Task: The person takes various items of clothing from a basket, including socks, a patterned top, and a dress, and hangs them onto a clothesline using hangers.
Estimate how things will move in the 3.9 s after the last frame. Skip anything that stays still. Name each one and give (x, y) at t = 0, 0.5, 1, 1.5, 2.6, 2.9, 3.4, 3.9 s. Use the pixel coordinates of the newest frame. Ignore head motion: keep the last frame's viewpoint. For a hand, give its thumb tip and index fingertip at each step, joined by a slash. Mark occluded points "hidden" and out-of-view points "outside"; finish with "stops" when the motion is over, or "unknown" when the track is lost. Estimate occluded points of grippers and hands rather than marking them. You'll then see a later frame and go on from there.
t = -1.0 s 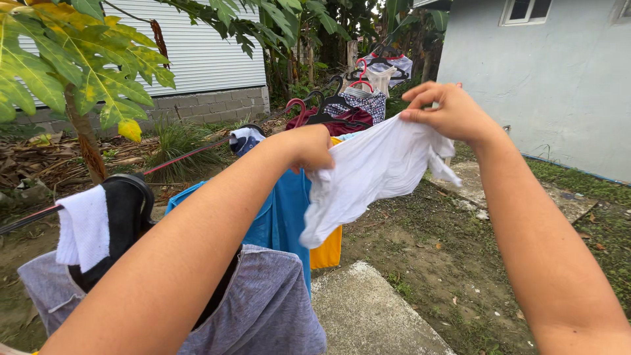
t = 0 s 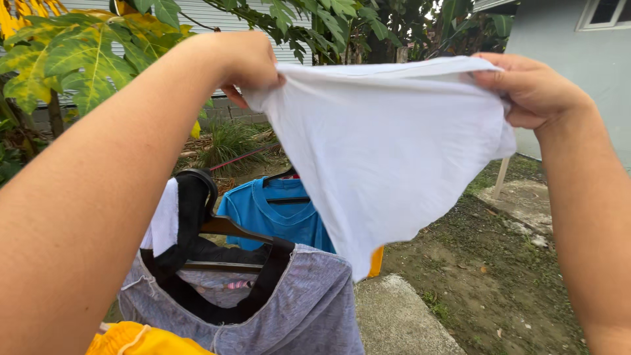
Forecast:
white cloth: (380, 148) (312, 98) (289, 191) (236, 169) hidden hidden hidden hidden
left hand: (282, 94)/(269, 95) outside/(193, 6) (249, 137)/(232, 134) (382, 187)/(389, 168) outside outside outside outside
right hand: (471, 77)/(455, 78) (369, 19)/(347, 36) (322, 170)/(319, 179) (374, 194)/(376, 175) outside outside outside outside

